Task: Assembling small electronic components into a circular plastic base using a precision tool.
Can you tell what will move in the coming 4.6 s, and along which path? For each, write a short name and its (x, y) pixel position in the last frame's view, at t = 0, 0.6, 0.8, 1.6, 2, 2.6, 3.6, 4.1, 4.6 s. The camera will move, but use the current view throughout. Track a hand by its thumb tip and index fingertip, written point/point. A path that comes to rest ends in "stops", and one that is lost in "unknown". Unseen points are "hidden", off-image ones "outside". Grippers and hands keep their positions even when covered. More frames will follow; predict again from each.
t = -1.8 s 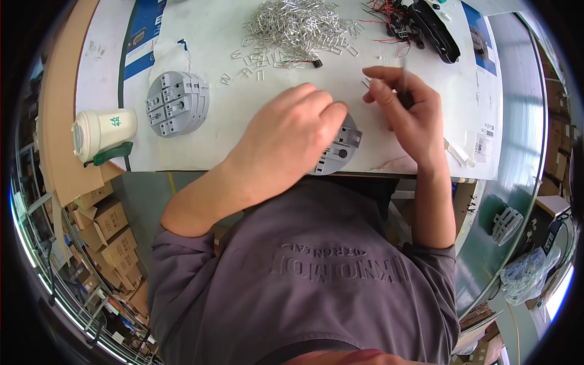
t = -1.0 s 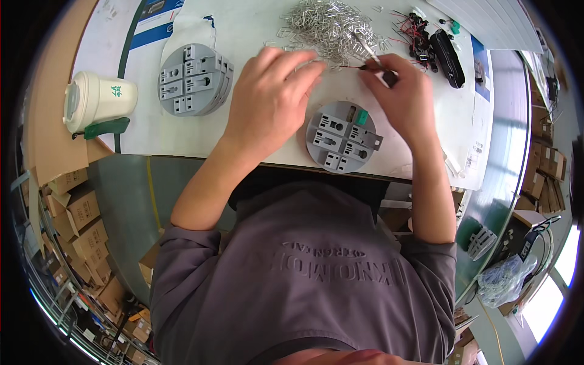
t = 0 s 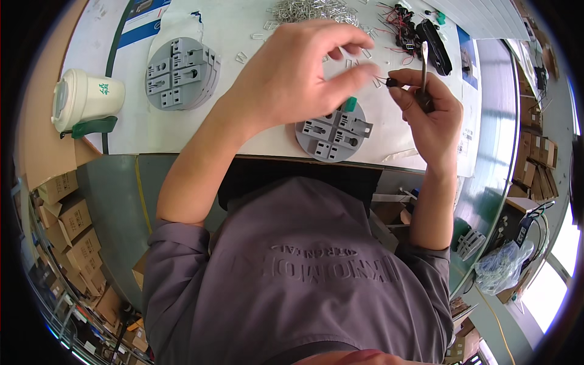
flat screwdriver: (423, 80) (373, 136) (353, 142) (344, 161) (458, 136) hidden (331, 118) (332, 116) (318, 144)
round gray plastic base: (331, 128) (338, 124) (337, 126) (342, 124) (365, 116) (340, 112) stops
small green plug: (349, 104) (349, 104) (349, 104) (349, 104) (360, 94) hidden hidden hidden hidden
black wired component: (391, 82) (354, 139) (354, 137) (353, 130) hidden hidden hidden hidden hidden
left hand: (361, 62)/(361, 54) (328, 128)/(322, 126) (330, 140)/(326, 133) (338, 156)/(340, 99) (341, 142)/(376, 94) (334, 150)/(334, 77) (339, 156)/(334, 75) (340, 158)/(335, 76) (308, 137)/(316, 89)
right hand: (392, 93)/(393, 77) (364, 145)/(366, 136) (365, 152)/(364, 145) (366, 158)/(365, 139) (433, 123)/(428, 105) (384, 140)/(362, 114) (370, 137)/(344, 123) (372, 136)/(351, 126) (329, 157)/(336, 144)

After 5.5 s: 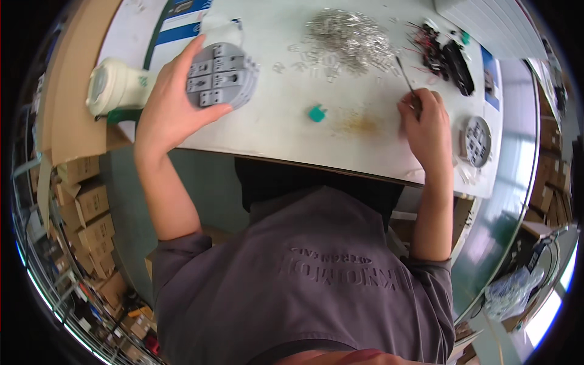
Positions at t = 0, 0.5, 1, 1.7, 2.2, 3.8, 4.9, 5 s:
flat screwdriver: (409, 86) (431, 94) (409, 80) (398, 124) (375, 127) (432, 67) (436, 140) (441, 145)
round gray plastic base: (215, 77) (372, 134) (377, 136) (373, 135) (359, 135) (361, 140) stops
small green plug: (317, 114) (317, 114) (317, 114) (313, 104) (312, 99) (376, 112) (372, 108) (372, 108)
left hand: (219, 106)/(208, 42) (362, 161)/(378, 96) (371, 165)/(378, 104) (356, 152)/(362, 96) (316, 115)/(317, 96) (373, 122)/(384, 106) (389, 126)/(404, 108) (382, 128)/(393, 113)
right hand: (406, 107)/(409, 97) (414, 111)/(416, 102) (392, 114)/(400, 103) (392, 130)/(395, 115) (385, 140)/(379, 120) (444, 85)/(442, 76) (400, 137)/(408, 124) (399, 136)/(407, 124)

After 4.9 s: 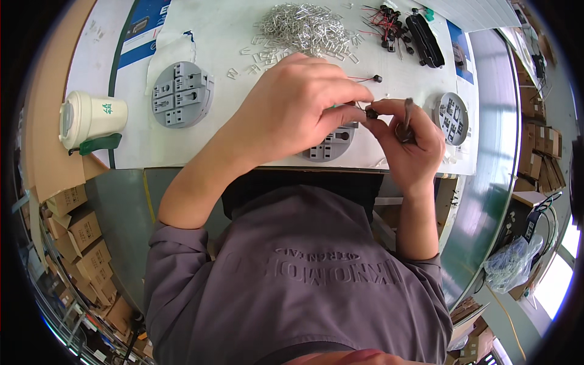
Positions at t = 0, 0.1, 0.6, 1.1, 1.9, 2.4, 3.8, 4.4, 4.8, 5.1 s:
flat screwdriver: (405, 123) (411, 129) (403, 132) (365, 135) (341, 166) (396, 105) (336, 124) (337, 124) (322, 154) (370, 155)
round gray plastic base: (328, 137) (328, 137) (328, 137) (328, 124) (336, 129) (340, 113) (343, 120) (347, 122) (328, 125) (339, 126)
black wired component: (371, 113) (369, 115) (356, 130) (347, 135) (347, 137) hidden hidden hidden hidden hidden
left hand: (350, 117)/(364, 96) (344, 120)/(353, 103) (336, 133)/(341, 128) (324, 138)/(316, 135) (326, 153)/(330, 109) (326, 156)/(333, 104) (336, 158)/(333, 85) (334, 163)/(335, 86) (300, 135)/(308, 93) (300, 132)/(308, 108)
right hand: (366, 126)/(372, 112) (364, 125)/(371, 112) (353, 143)/(359, 126) (357, 143)/(354, 132) (359, 155)/(347, 141) (400, 126)/(391, 103) (376, 138)/(349, 114) (377, 143)/(355, 123) (328, 169)/(340, 149) (346, 167)/(359, 153)

